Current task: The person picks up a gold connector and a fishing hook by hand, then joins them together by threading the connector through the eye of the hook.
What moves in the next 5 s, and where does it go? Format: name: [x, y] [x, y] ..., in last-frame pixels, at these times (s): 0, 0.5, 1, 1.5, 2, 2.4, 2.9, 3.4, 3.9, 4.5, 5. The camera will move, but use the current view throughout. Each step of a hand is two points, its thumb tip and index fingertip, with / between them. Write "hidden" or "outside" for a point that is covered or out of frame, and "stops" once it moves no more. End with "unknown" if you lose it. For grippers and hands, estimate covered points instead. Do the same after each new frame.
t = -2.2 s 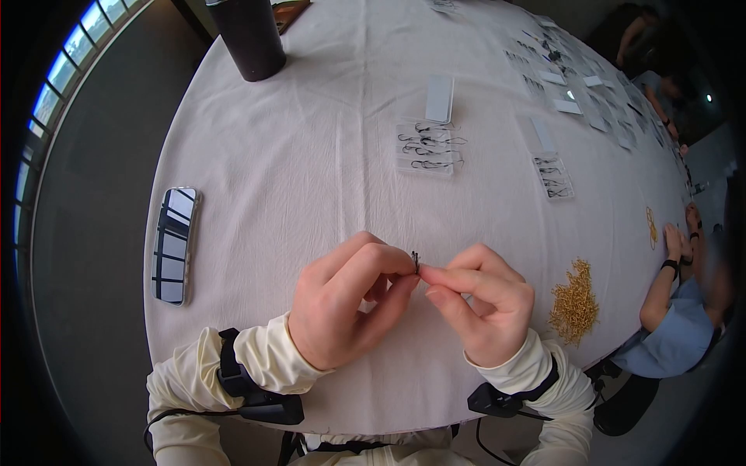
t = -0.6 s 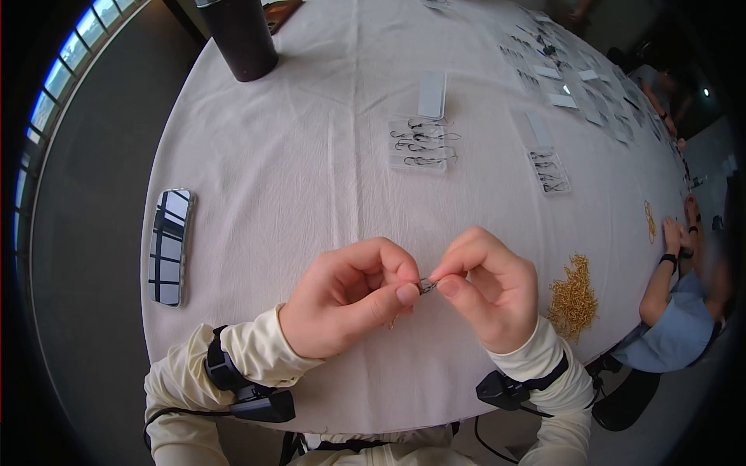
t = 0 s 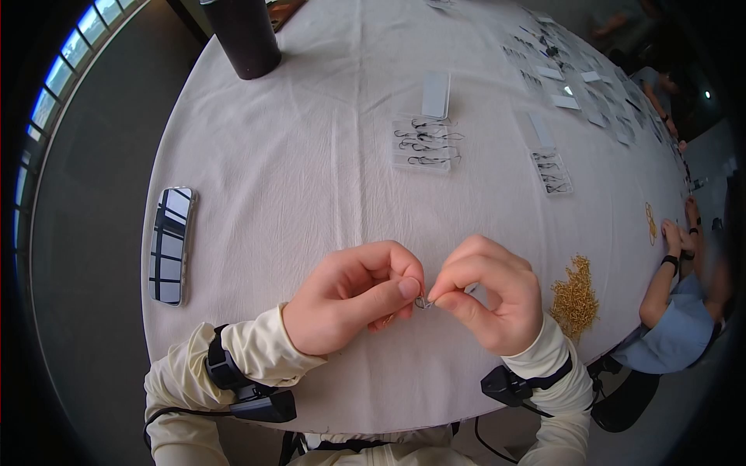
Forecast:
black fishing hook with cord loop: [422, 303] [426, 312] [432, 291] [432, 280] [432, 279] [423, 275] [420, 294] [423, 320] [443, 273] [423, 278] [426, 274]
left hand: [412, 284]/[416, 293] [419, 296]/[420, 301] [413, 293]/[408, 289] [409, 296]/[409, 287] [412, 292]/[410, 283] [409, 282]/[411, 274] [412, 284]/[411, 291] [421, 302]/[424, 321] [407, 273]/[411, 285] [406, 273]/[400, 277] [406, 282]/[403, 277]
right hand: [439, 294]/[440, 292] [439, 302]/[443, 302] [446, 287]/[448, 288] [440, 286]/[454, 283] [443, 285]/[452, 281] [428, 289]/[435, 283] [441, 285]/[442, 271] [431, 310]/[436, 301] [448, 273]/[454, 266] [431, 281]/[433, 274] [433, 278]/[442, 271]

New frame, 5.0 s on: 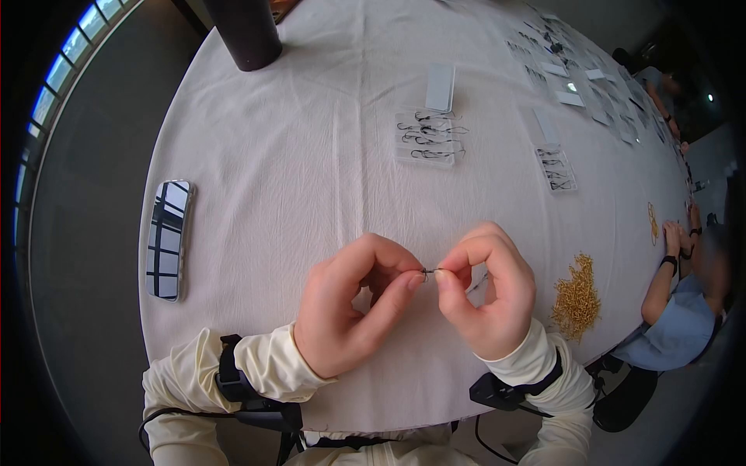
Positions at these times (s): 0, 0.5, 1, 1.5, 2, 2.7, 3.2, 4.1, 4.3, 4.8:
black fishing hook with cord loop: [430, 271] [433, 282] [435, 279] [430, 281] [429, 279] [430, 291] [424, 276] [431, 299] [437, 304] [438, 311]
left hand: [409, 280]/[406, 274] [411, 283]/[412, 275] [416, 288]/[412, 279] [409, 294]/[414, 284] [413, 292]/[408, 283] [416, 303]/[422, 294] [416, 300]/[417, 288] [410, 306]/[415, 298] [417, 308]/[421, 299] [421, 300]/[430, 303]
right hand: [437, 275]/[447, 268] [433, 287]/[446, 279] [441, 282]/[457, 285] [440, 285]/[451, 290] [454, 292]/[454, 289] [460, 309]/[459, 287] [449, 301]/[446, 280] [438, 297]/[443, 281] [446, 299]/[451, 292] [456, 300]/[450, 300]

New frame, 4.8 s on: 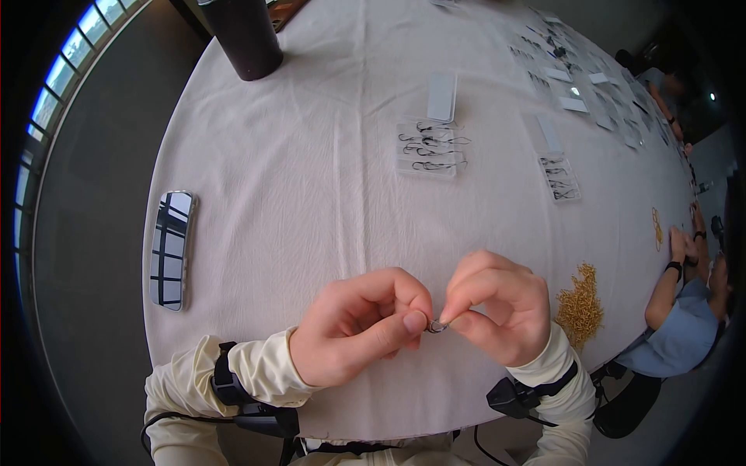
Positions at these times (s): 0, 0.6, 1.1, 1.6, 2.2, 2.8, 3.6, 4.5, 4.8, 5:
black fishing hook with cord loop: [436, 326] [436, 303] [434, 304] [429, 319] [442, 311] [466, 282] [457, 291] [478, 275] [486, 272] [484, 268]
small gold connector: hidden hidden hidden hidden hidden hidden hidden [397, 337] [433, 309] [420, 285]
left hand: [418, 315]/[428, 318] [413, 310]/[413, 304] [423, 310]/[421, 305] [422, 310]/[426, 323] [422, 309]/[425, 316] [415, 296]/[418, 296] [424, 307]/[438, 305] [418, 305]/[427, 289] [426, 324]/[433, 305] [408, 294]/[407, 291]
right hand: [454, 315]/[448, 316] [448, 305]/[456, 302] [440, 307]/[451, 306] [433, 316]/[424, 299] [449, 302]/[453, 300] [476, 276]/[481, 273] [468, 282]/[474, 280] [489, 266]/[494, 265] [496, 260]/[501, 260] [497, 260]/[503, 260]

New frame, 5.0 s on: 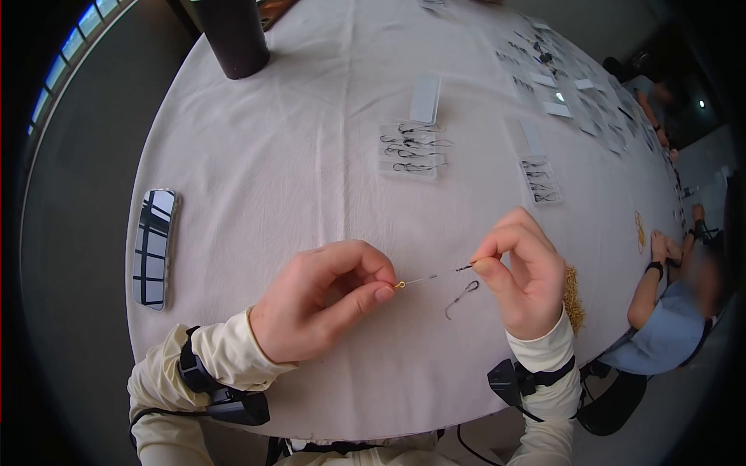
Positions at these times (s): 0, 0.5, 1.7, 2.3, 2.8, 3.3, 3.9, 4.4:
small gold connector: [400, 284] [387, 278] [387, 277] [387, 276] [387, 277] [388, 278] [388, 279] [412, 324]
black fishing hook with cord loop: [460, 298] [460, 298] [460, 298] [448, 310] [454, 292] [454, 292] [452, 283] [452, 282]
left hand: [388, 294]/[387, 291] [369, 284]/[370, 279] stops
right hand: [477, 261]/[483, 261] [465, 257]/[470, 260] [487, 291]/[484, 284] [456, 306]/[451, 300] [482, 296]/[479, 286] [489, 291]/[490, 281] [482, 289]/[486, 283] [477, 290]/[486, 281]

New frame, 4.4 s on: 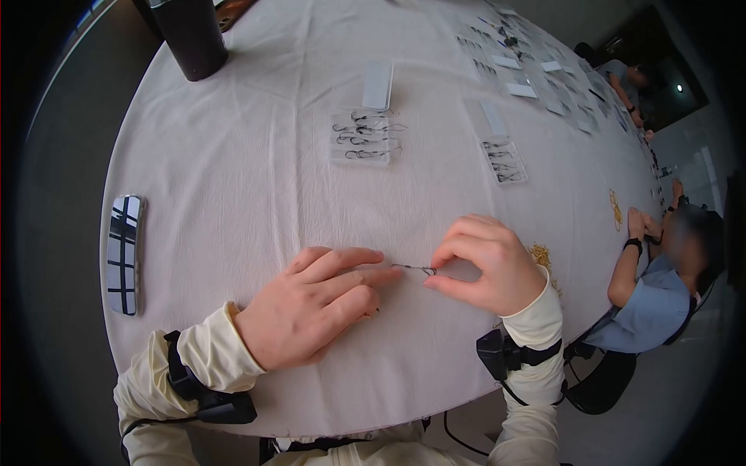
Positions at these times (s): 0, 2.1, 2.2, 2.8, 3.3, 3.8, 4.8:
right hand: [439, 275]/[448, 265] [443, 273]/[448, 266] [439, 271]/[447, 263] [434, 267]/[445, 264] [434, 262]/[448, 264] [432, 259]/[439, 254] [441, 273]/[442, 265]

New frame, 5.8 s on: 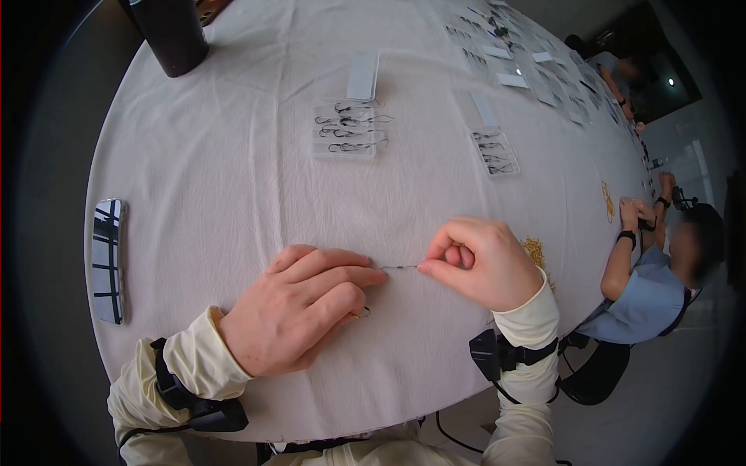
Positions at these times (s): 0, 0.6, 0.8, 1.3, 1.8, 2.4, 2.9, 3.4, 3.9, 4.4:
small gold connector: [360, 313] [356, 303] [345, 281] [341, 264] [350, 274] [351, 282] [355, 282] [350, 279] hidden hidden
black fishing hook with cord loop: [400, 267] [401, 266] [396, 267] [401, 262] hidden hidden hidden [358, 272] stops
left hand: [354, 315]/[347, 314] [338, 303]/[342, 303] [324, 284]/[328, 282] [326, 272]/[326, 269] [334, 283]/[337, 277] [341, 293]/[339, 286] [341, 294]/[339, 285] [337, 295]/[345, 271] [341, 285]/[341, 284] [339, 286]/[337, 280]
right hand: [428, 265]/[444, 261] [421, 268]/[417, 262] [406, 271]/[400, 264] [381, 259]/[383, 252] [365, 269]/[370, 264] [362, 277]/[369, 273] [372, 281]/[374, 277] [371, 267]/[377, 262] [376, 267]/[378, 259] [365, 275]/[366, 267]

